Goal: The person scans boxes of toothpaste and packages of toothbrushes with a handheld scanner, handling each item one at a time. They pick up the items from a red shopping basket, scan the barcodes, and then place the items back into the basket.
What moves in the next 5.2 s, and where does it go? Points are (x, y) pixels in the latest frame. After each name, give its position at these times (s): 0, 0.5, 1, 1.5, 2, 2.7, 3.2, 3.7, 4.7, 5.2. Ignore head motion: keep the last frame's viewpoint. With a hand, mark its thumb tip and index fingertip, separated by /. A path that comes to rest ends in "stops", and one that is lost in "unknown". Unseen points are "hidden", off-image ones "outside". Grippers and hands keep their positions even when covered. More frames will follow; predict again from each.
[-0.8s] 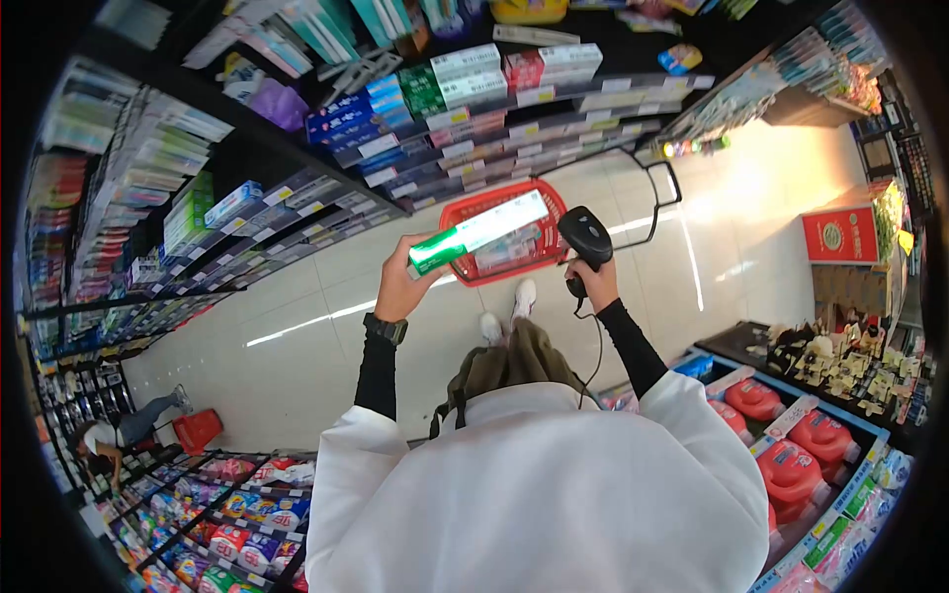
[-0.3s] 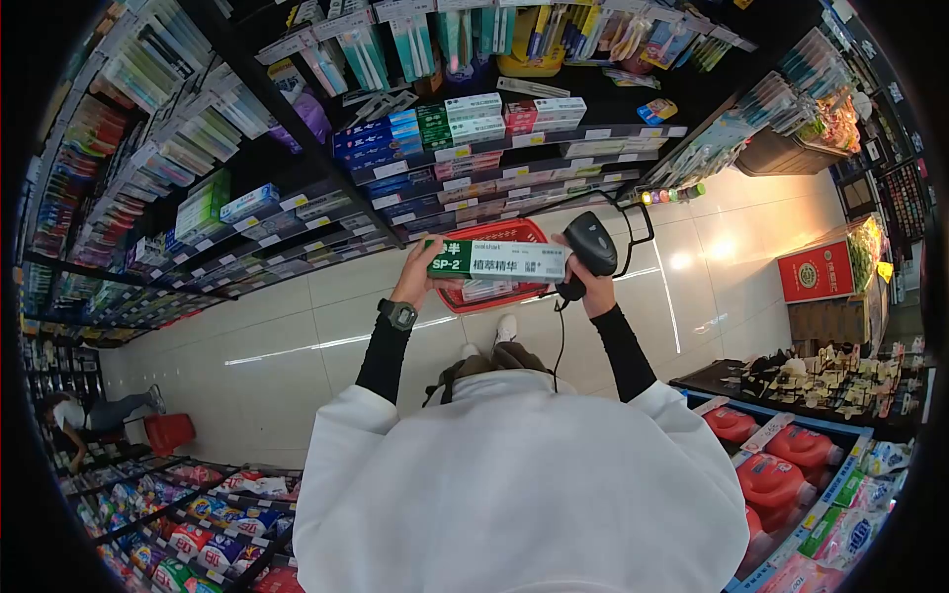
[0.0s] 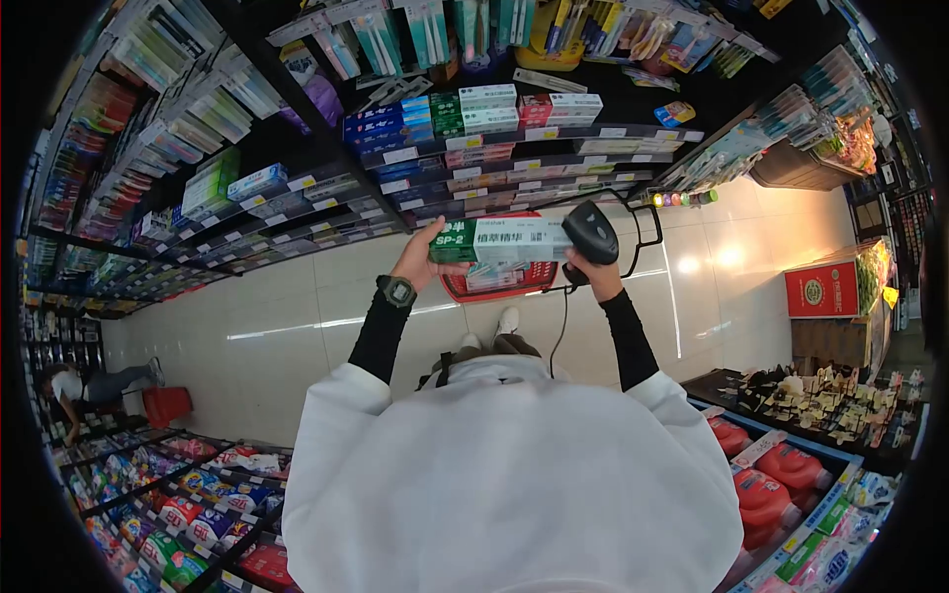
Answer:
green and white toothpaste box: (501, 240) (511, 209) (516, 191) (499, 190) (478, 192) (464, 196) (450, 206) (459, 197) (488, 201) (509, 190)
black handheld barcode scanner: (590, 237) (602, 202) (605, 184) (586, 175) (566, 182) (559, 187) (571, 229) (582, 194) (554, 181) (571, 169)
left hand: (441, 218)/(463, 231) (449, 214)/(459, 189) (465, 205)/(458, 178) (445, 195)/(443, 180) (426, 191)/(426, 184) (425, 215)/(423, 180) (415, 219)/(418, 187) (425, 210)/(426, 182) (440, 186)/(446, 184) (510, 201)/(508, 179)
right hand: (567, 254)/(570, 244) (581, 208)/(581, 198) (591, 197)/(583, 189) (568, 183)/(567, 184) (554, 186)/(550, 191) (538, 210)/(541, 204) (578, 251)/(580, 237) (568, 216)/(568, 208) (541, 185)/(540, 195) (551, 189)/(556, 173)

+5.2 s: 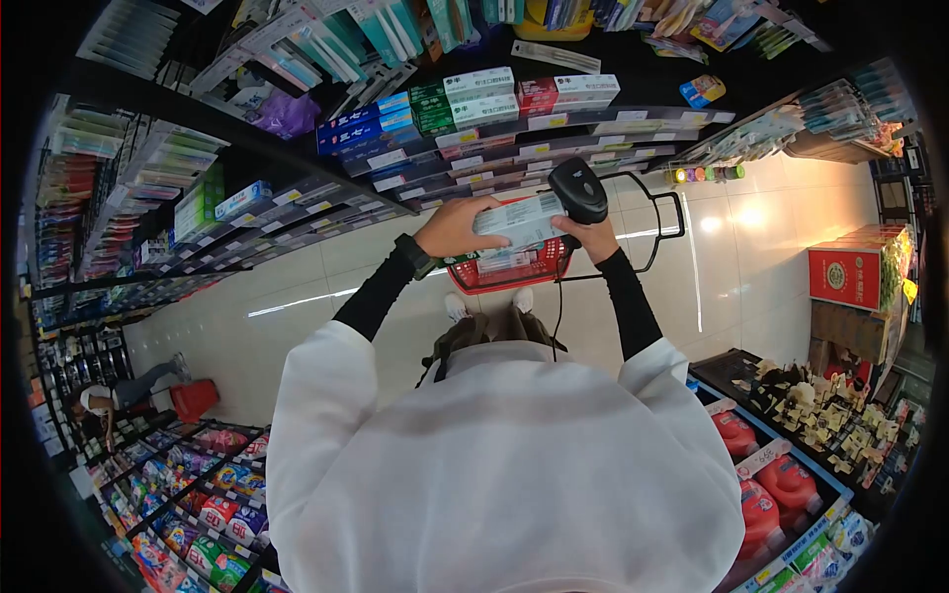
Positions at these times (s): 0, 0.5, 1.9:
green and white toothpaste box: (501, 227) (486, 108) (539, 217)
black handheld barcode scanner: (578, 194) (608, 248) (614, 193)
left hand: (502, 245)/(500, 213) (485, 126)/(480, 99) (538, 230)/(533, 199)
right hand: (552, 222)/(560, 198) (587, 253)/(593, 245) (584, 201)/(589, 180)

